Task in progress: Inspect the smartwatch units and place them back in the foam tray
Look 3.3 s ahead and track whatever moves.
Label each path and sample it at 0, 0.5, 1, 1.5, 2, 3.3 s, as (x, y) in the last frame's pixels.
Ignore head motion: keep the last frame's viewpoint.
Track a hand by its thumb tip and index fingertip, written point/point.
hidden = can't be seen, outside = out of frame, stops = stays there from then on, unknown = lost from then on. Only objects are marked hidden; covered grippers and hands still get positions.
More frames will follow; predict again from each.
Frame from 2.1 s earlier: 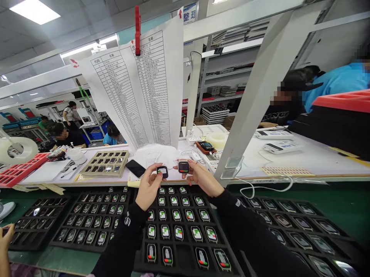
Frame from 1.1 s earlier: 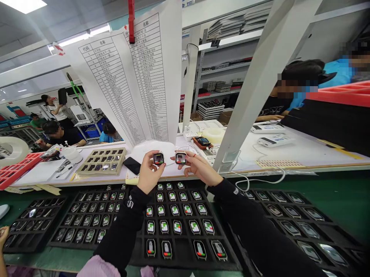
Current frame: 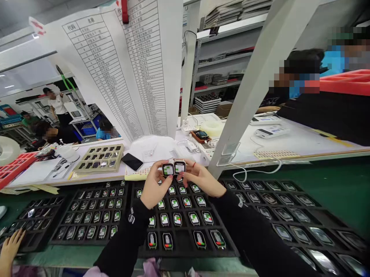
square smartwatch unit: (168, 169) (162, 177) (144, 211) (139, 220) stops
square smartwatch unit: (180, 167) (174, 175) (182, 215) (181, 236) stops
square smartwatch unit: (151, 221) (151, 221) (151, 221) (151, 221) (154, 218) (166, 205)
square smartwatch unit: (208, 218) (208, 218) (208, 218) (208, 218) (208, 218) (181, 205)
left hand: (172, 174)/(168, 162) (167, 178)/(164, 171) (147, 210)/(146, 207) (142, 218)/(142, 215) (157, 226)/(152, 214) (168, 208)/(163, 203)
right hand: (179, 171)/(173, 159) (176, 177)/(170, 167) (182, 227)/(179, 209) (184, 241)/(181, 229) (214, 218)/(213, 218) (180, 202)/(177, 202)

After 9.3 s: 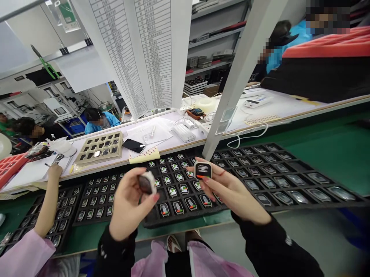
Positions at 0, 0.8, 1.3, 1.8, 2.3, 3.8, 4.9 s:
square smartwatch unit: (147, 183) (166, 161) (160, 140) (161, 142) (164, 142) (173, 142) (162, 193)
square smartwatch unit: (202, 170) (184, 156) (184, 136) (186, 138) (187, 140) (185, 137) (204, 162)
left hand: (140, 182)/(136, 164) (168, 164)/(165, 152) (167, 148)/(160, 132) (168, 148)/(162, 132) (171, 148)/(163, 132) (178, 141)/(173, 137) (164, 191)/(163, 188)
right hand: (208, 175)/(198, 157) (188, 151)/(179, 150) (188, 130)/(178, 129) (191, 131)/(180, 131) (189, 146)/(180, 131) (186, 140)/(176, 136) (206, 163)/(199, 159)

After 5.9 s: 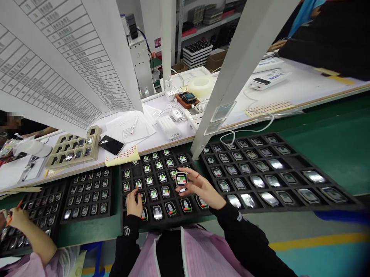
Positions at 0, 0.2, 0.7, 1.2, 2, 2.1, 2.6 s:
square smartwatch unit: (181, 179) (181, 179) (194, 180) (194, 183) (194, 184) (194, 184) hidden
square smartwatch unit: (180, 188) (180, 188) (180, 188) (180, 188) (178, 189) (178, 189) (170, 187)
left hand: (138, 194)/(138, 189) (138, 194)/(139, 189) (147, 194)/(148, 189) (159, 199)/(153, 187) (159, 200)/(153, 188) (158, 199)/(152, 186) (153, 189)/(155, 185)
right hand: (184, 182)/(179, 169) (183, 179)/(178, 169) (190, 176)/(188, 174) (192, 179)/(191, 179) (177, 184)/(177, 190) (176, 181)/(176, 188) (168, 184)/(164, 182)

